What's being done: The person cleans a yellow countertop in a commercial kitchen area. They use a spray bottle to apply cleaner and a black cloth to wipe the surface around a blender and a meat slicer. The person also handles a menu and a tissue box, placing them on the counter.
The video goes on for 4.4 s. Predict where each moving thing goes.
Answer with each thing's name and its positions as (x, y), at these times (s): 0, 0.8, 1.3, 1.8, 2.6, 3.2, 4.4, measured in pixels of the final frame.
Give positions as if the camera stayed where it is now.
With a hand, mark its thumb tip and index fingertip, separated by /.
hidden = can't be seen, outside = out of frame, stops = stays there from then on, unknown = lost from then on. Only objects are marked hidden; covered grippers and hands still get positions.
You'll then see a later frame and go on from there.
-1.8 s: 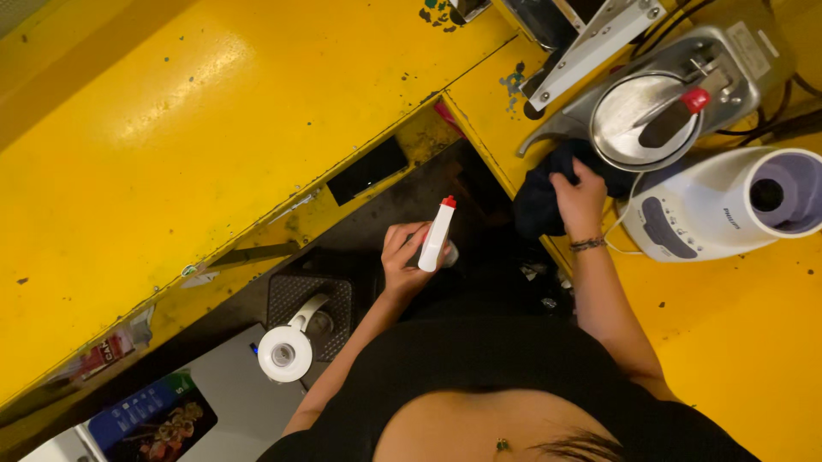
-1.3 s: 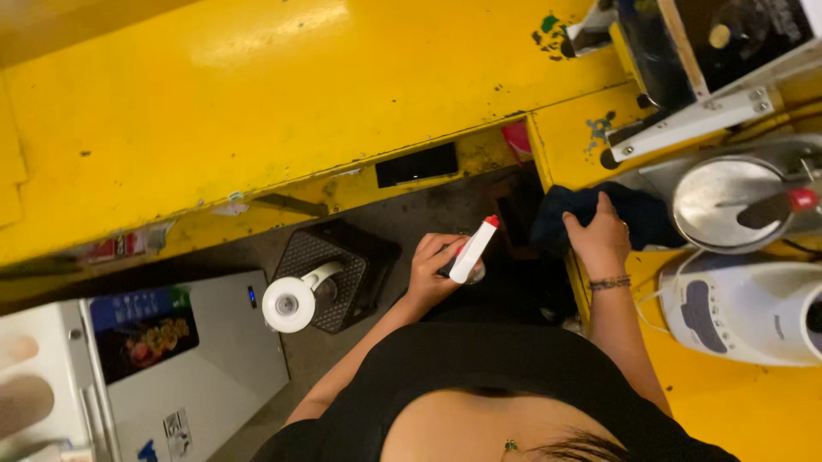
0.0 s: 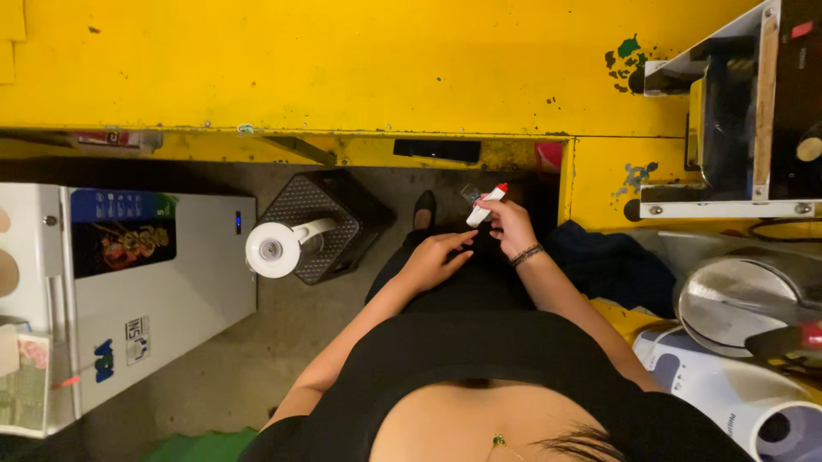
spray bottle with white and red head: (483, 205) (512, 151) hidden hidden hidden hidden hidden
black cloth: (609, 266) (609, 266) (609, 266) (609, 266) (609, 266) (609, 266) (629, 254)
left hand: (471, 257)/(477, 231) (476, 193)/(481, 190) (463, 189)/(467, 187) (459, 191)/(463, 188) (468, 212)/(466, 200) (462, 200)/(485, 220) (554, 235)/(545, 231)
right hand: (484, 205)/(482, 201) (506, 122)/(509, 122) (511, 90)/(515, 93) (508, 89)/(513, 94) (454, 177)/(460, 172) (478, 213)/(479, 199) (586, 252)/(644, 255)

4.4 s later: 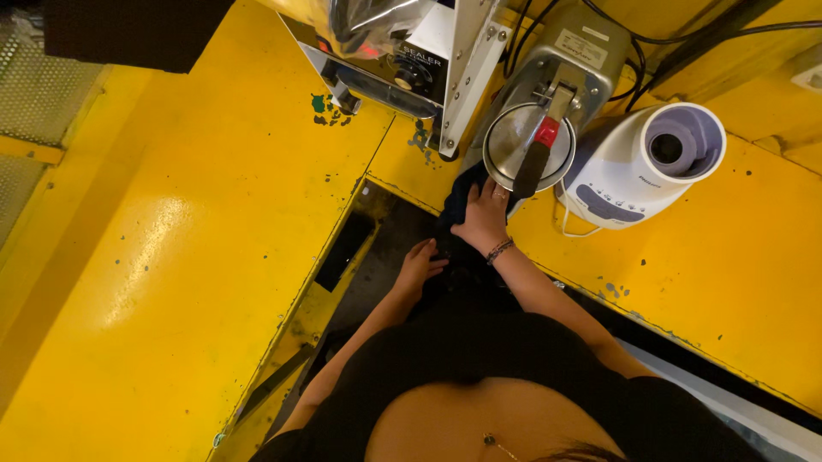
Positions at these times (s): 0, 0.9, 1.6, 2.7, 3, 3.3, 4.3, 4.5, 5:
black cloth: (467, 199) (502, 189) (708, 254) (734, 97) (746, 75) outside (780, 108) (790, 100) outside
left hand: (432, 242)/(432, 239) (446, 220)/(446, 212) (529, 203)/(532, 194) (575, 159)/(578, 157) (588, 153)/(590, 153) (596, 148)/(598, 148) (589, 138)/(594, 136) (589, 136)/(594, 134) (662, 131)/(668, 126)
right hand: (453, 229)/(476, 184) (488, 232)/(487, 216) (689, 266)/(680, 235) (636, 146)/(668, 107) (649, 129)/(684, 87) (760, 156)/(813, 150) (660, 155)/(691, 131) (662, 147)/(697, 122) (820, 76)/outside

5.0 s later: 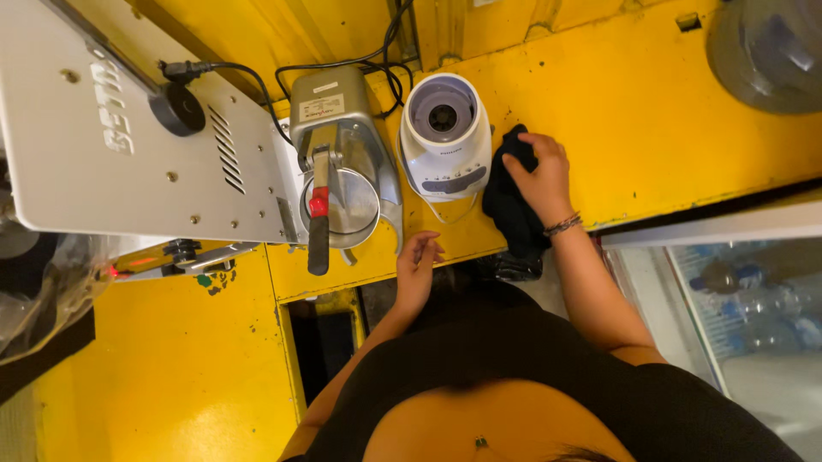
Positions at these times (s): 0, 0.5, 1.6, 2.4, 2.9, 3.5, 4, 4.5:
black cloth: (514, 195) (594, 158) stops
black power plug with cord: outside outside outside outside outside outside (565, 18) (456, 84)
black power plug with cord: outside outside outside hidden hidden outside outside (465, 59)
left hand: (433, 243)/(438, 235) (516, 148)/(522, 133) outside outside unknown
right hand: (508, 159)/(523, 140) (574, 33)/(579, 39) outside (603, 3)/(584, 22) unknown

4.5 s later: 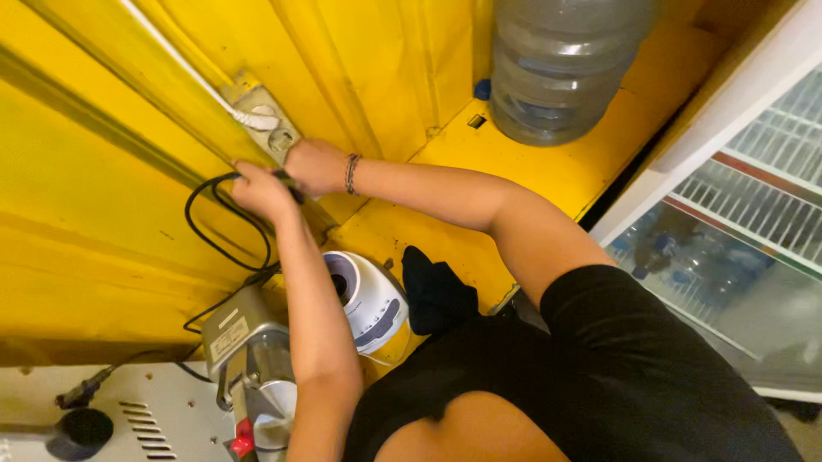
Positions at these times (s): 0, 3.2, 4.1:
black cloth: (437, 294) (437, 294) (505, 273)
black power plug with cord: (294, 194) hidden outside
black power plug with cord: (285, 175) hidden outside
left hand: (238, 162)/(270, 174) outside outside
right hand: (302, 185)/(306, 176) (360, 393)/(374, 372) (504, 273)/(481, 236)

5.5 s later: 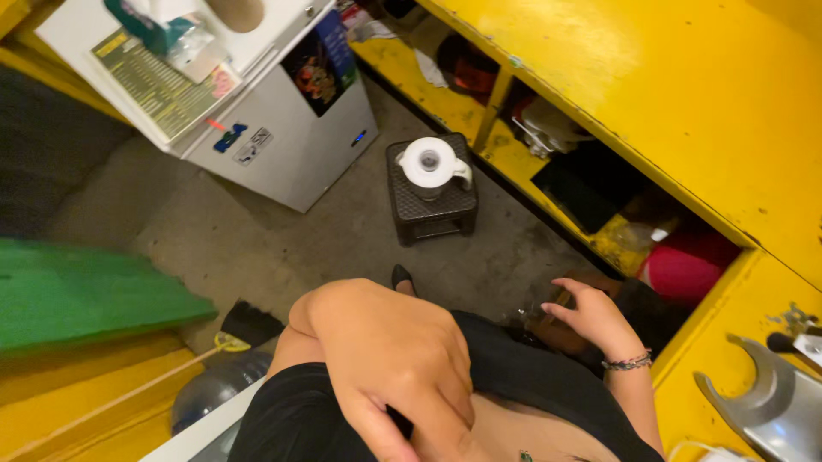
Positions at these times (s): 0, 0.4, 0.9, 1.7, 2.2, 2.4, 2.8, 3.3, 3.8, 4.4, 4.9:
laminated menu: (164, 80) (164, 80) (164, 80) (164, 80) (195, 63) (198, 67) (202, 74) (189, 76) (201, 86) (221, 56) (310, 72)
green tissue pack: (167, 32) (167, 32) (167, 32) (167, 32) (167, 32) outside outside outside (113, 0) outside (266, 10)
left hand: outside/(456, 447) (405, 361)/(461, 323) (392, 226)/(450, 179) (172, 123)/(159, 121) (195, 114)/(194, 125) (187, 110)/(198, 116) (187, 101)/(203, 115) (169, 92)/(185, 107) (181, 98)/(189, 110) (203, 73)/(209, 79) (290, 85)/(293, 82)
right hand: (544, 310)/(555, 285) (453, 252)/(451, 228) (432, 205)/(427, 186) (280, 84)/(282, 85) (260, 13)/(265, 30) (249, 5)/(256, 27) (229, 49)/(240, 56) (222, 75)/(232, 73) (245, 97)/(252, 103) (267, 86)/(270, 74) (347, 120)/(355, 105)

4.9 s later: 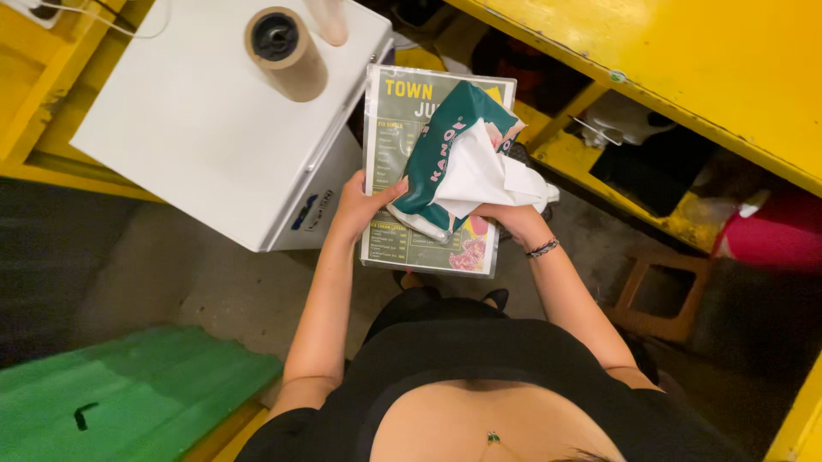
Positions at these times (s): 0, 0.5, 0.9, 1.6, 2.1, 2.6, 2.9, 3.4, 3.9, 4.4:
laminated menu: (435, 172) (560, 204) (663, 219) (777, 219) outside outside outside outside outside outside
green tissue pack: (464, 163) (599, 201) (716, 225) outside outside outside outside outside outside outside
left hand: (403, 186)/(391, 173) (538, 217)/(516, 195) (647, 229)/(622, 200) (794, 223)/(754, 190) outside/(809, 119) outside outside outside outside outside
right hand: (473, 209)/(471, 185) (599, 251)/(604, 210) (706, 275)/(710, 238) (808, 278)/(808, 250) outside outside outside outside outside outside

